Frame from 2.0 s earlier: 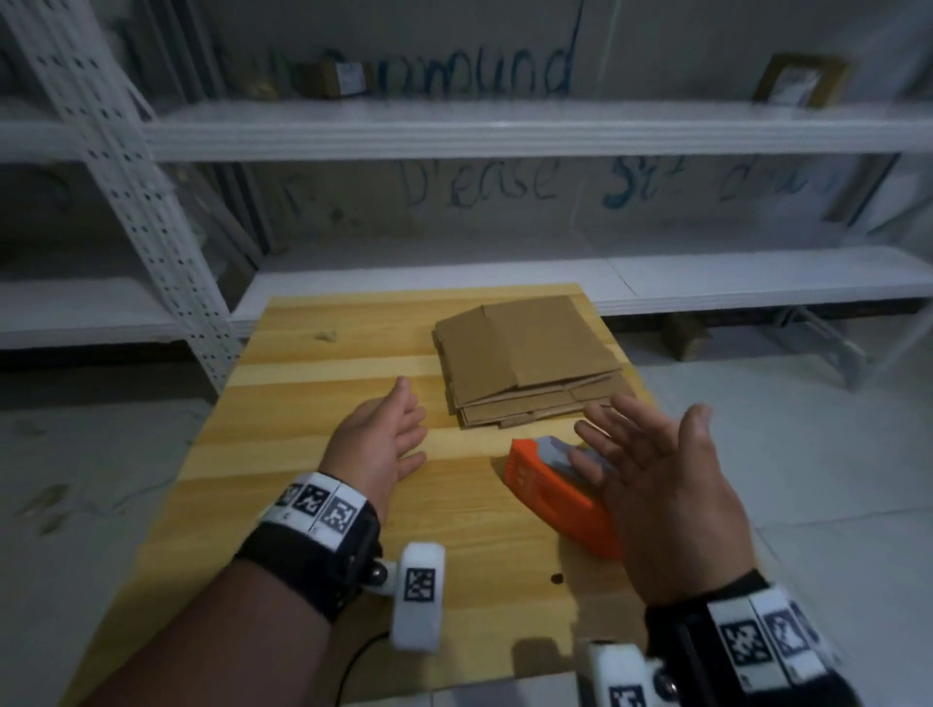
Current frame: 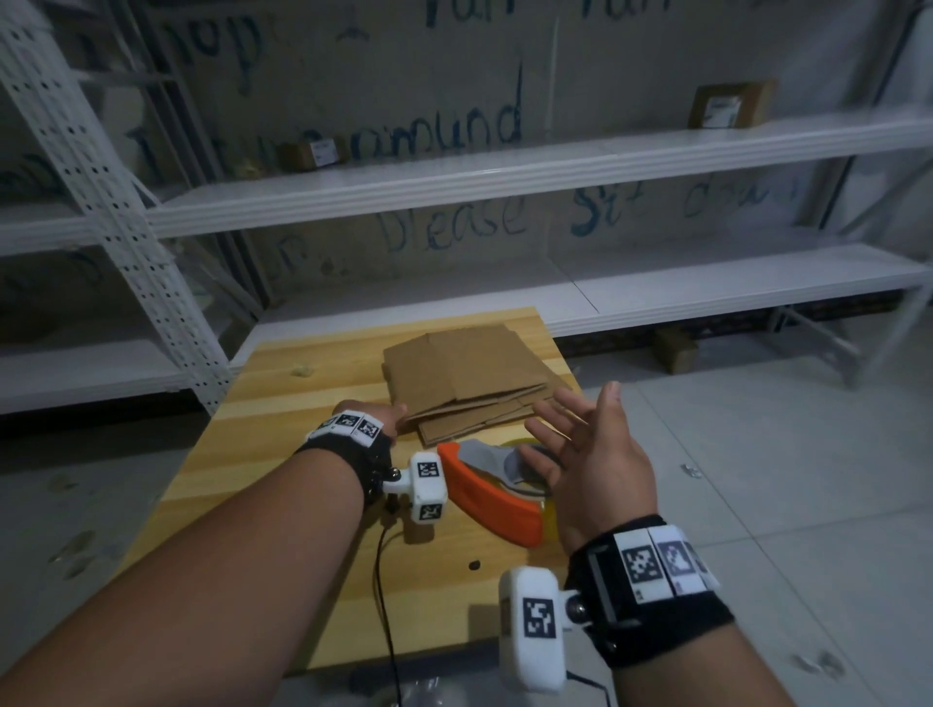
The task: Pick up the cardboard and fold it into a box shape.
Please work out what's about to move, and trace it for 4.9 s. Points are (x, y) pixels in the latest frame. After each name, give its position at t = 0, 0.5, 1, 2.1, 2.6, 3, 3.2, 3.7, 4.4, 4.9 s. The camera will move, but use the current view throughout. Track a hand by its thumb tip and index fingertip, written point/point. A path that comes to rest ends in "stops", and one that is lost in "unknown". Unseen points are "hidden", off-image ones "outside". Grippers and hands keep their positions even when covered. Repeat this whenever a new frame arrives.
brown cardboard box: (461, 369) (396, 401) (319, 466) (297, 507) (301, 517) (300, 514) (317, 513) (308, 519) (250, 524) (278, 515)
left hand: (403, 406)/(389, 418) (326, 473)/(323, 470) (222, 555)/(228, 551) (212, 508)/(248, 490) (234, 528)/(276, 515) (235, 550)/(268, 519) (238, 540)/(270, 510) (232, 524)/(261, 504) (171, 543)/(201, 470) (215, 539)/(175, 450)
right hand: (609, 385)/(554, 396) (594, 399)/(544, 412) (471, 431)/(454, 439) (366, 462)/(368, 454) (378, 475)/(374, 449) (365, 510)/(372, 467) (364, 502)/(376, 461) (365, 514)/(381, 449) (311, 536)/(348, 443) (358, 511)/(371, 437)

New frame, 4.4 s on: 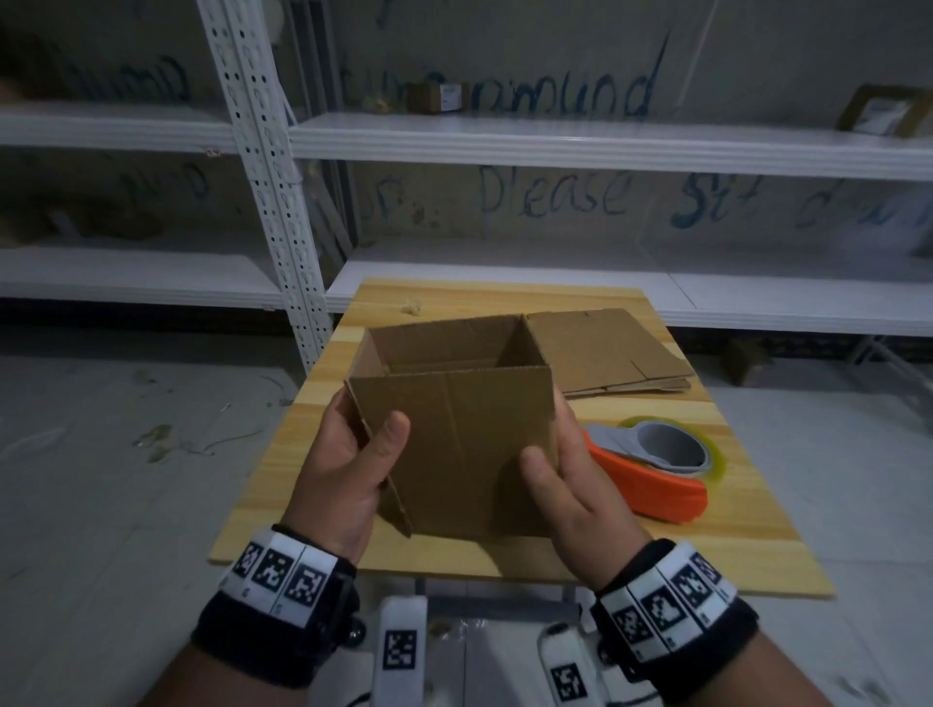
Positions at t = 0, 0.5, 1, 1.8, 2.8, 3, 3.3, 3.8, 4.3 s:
brown cardboard box: (456, 427) (478, 424) (482, 442) (491, 449) (489, 465) stops
left hand: (419, 425)/(389, 373) (429, 433)/(383, 348) (433, 432)/(430, 383) (411, 399)/(451, 401) (426, 411)/(429, 397) (423, 405)/(429, 410) (430, 400)/(426, 408) (428, 404)/(446, 400) (459, 413)/(444, 405)
right hand: (514, 449)/(529, 374) (549, 437)/(557, 371) (534, 442)/(565, 360) (555, 419)/(525, 409) (543, 415)/(545, 388) (554, 406)/(543, 390) (553, 401)/(544, 398) (549, 402)/(549, 388) (549, 405)/(547, 387)

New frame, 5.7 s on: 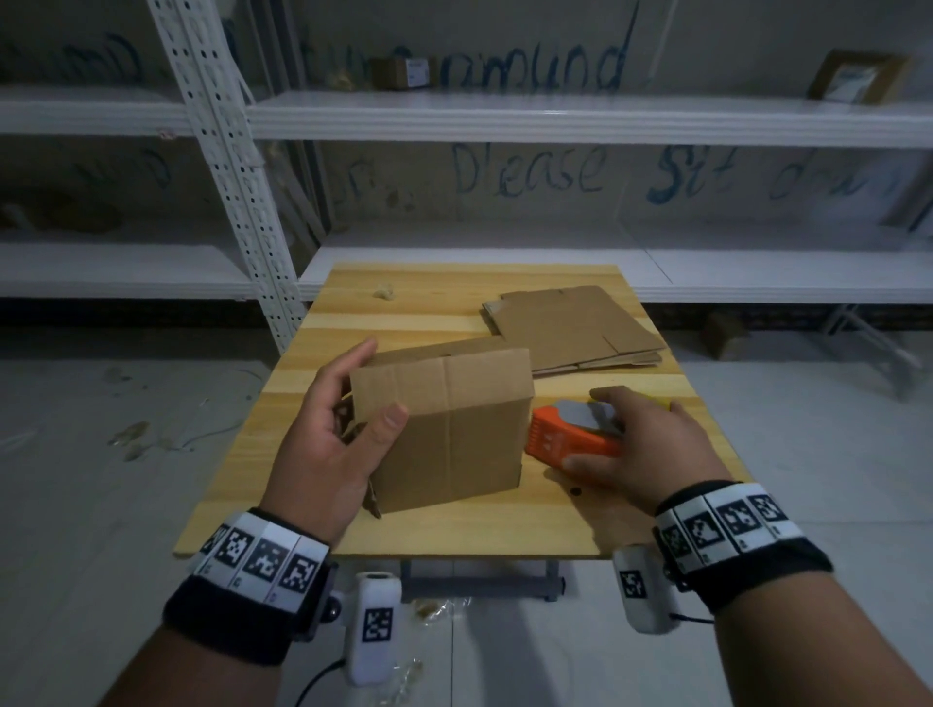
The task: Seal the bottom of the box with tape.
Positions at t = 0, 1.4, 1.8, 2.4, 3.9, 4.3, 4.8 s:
brown cardboard box: (442, 426) (405, 417) stops
orange tape dispenser: (590, 437) (558, 438) (544, 452) (537, 458) (531, 513) (524, 524) (516, 484)
left hand: (401, 404)/(367, 336) (419, 392)/(424, 357) (434, 417)/(450, 403) (414, 400)/(426, 401) (437, 411)/(450, 436) (433, 418)/(438, 446) (403, 408)/(412, 418)
right hand: (567, 456)/(594, 390) (581, 481)/(565, 364) (575, 501)/(547, 375) (561, 479)/(538, 389) (525, 527)/(487, 448) (512, 552)/(471, 460) (528, 528)/(486, 426)

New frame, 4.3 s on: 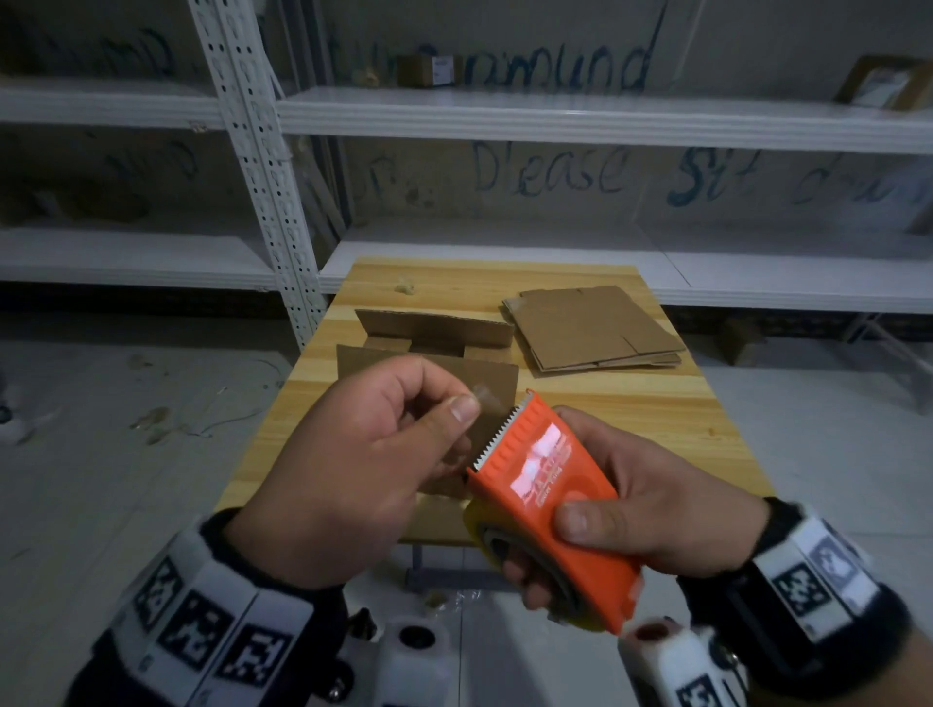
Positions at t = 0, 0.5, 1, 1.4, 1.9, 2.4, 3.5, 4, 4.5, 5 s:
brown cardboard box: (440, 370) (440, 370) (440, 370) (440, 370) (440, 370) (440, 370) (440, 370) (440, 370) (412, 392) (427, 403)
orange tape dispenser: (554, 510) (548, 472) (597, 479) (580, 468) (556, 433) (530, 364) (577, 371) (581, 365) (589, 363) (600, 367)
left hand: (469, 406)/(474, 432) (445, 393)/(450, 404) (389, 355)/(391, 366) (398, 357)/(390, 361) (368, 351)/(364, 353) (349, 327)/(345, 333) (302, 334)/(309, 343) (331, 327)/(321, 330) (381, 343)/(323, 271) (386, 334)/(364, 316)
right hand: (548, 533)/(500, 449) (561, 512)/(519, 416) (600, 494)/(553, 433) (575, 494)/(549, 405) (546, 462)/(519, 363) (493, 352)/(510, 336) (559, 373)/(568, 340) (565, 363)/(574, 335) (569, 367)/(582, 335) (579, 365)/(589, 335)

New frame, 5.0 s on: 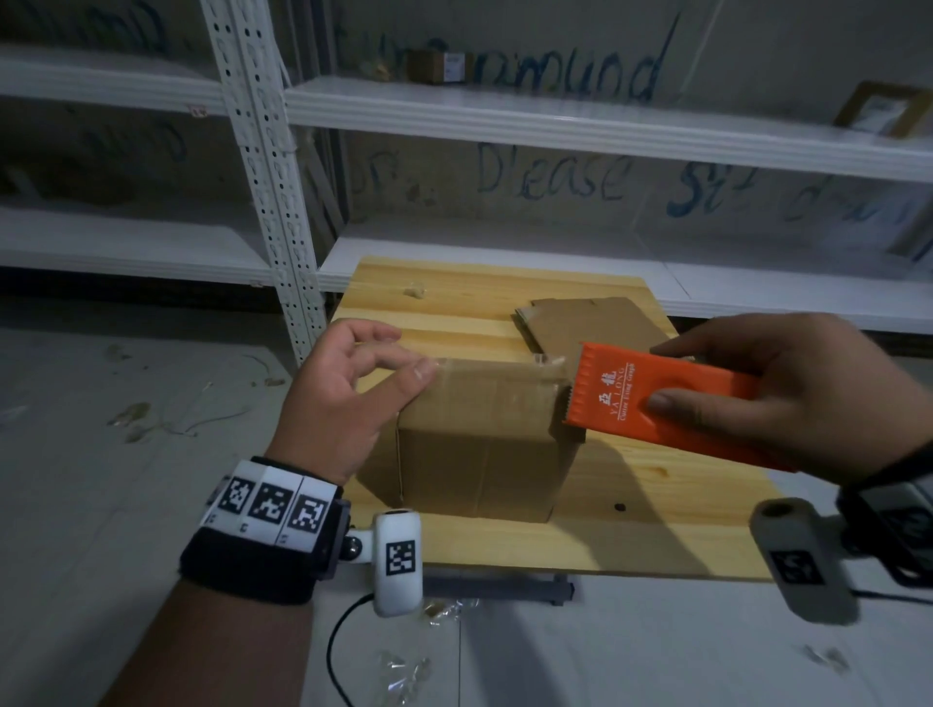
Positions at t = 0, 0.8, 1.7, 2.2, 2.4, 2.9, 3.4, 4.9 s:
orange tape dispenser: (674, 405) (674, 411) (665, 432) (666, 442) (666, 447) (663, 453) (666, 458) (661, 441)
left hand: (437, 358)/(403, 332) (428, 385)/(402, 340) (422, 358)/(424, 355) (440, 354)/(440, 328) (536, 415)/(485, 339) (509, 475)/(492, 346) (549, 478)/(554, 356) (538, 466)/(550, 361)
right hand: (661, 406)/(654, 367) (637, 366)/(643, 390) (632, 387)/(626, 409) (635, 395)/(621, 416) (637, 398)/(624, 423) (634, 402)/(619, 422) (641, 407)/(627, 430) (629, 423)/(647, 412)

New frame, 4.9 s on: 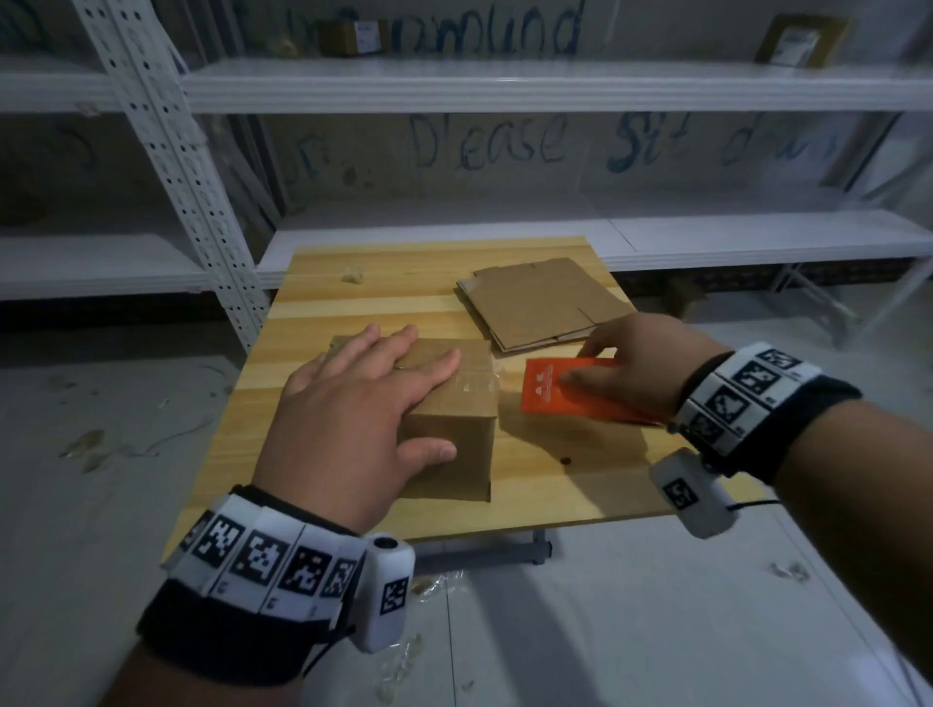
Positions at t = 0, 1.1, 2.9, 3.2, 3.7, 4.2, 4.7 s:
brown cardboard box: (430, 414) (431, 411) (425, 403) (427, 384) (428, 387) (415, 389) (394, 376)
orange tape dispenser: (590, 391) (635, 410) stops
left hand: (464, 431)/(464, 325) (460, 424)/(403, 315) (337, 339)/(340, 326) (343, 352)/(339, 312) (363, 399)/(344, 379) (386, 446)/(329, 362) (393, 416)/(324, 357)
right hand: (561, 378)/(580, 365) (454, 431)/(480, 317) (491, 348)/(480, 349) (504, 352)/(492, 333) (512, 371)/(504, 358) (499, 404)/(484, 366) (504, 355)/(470, 377)

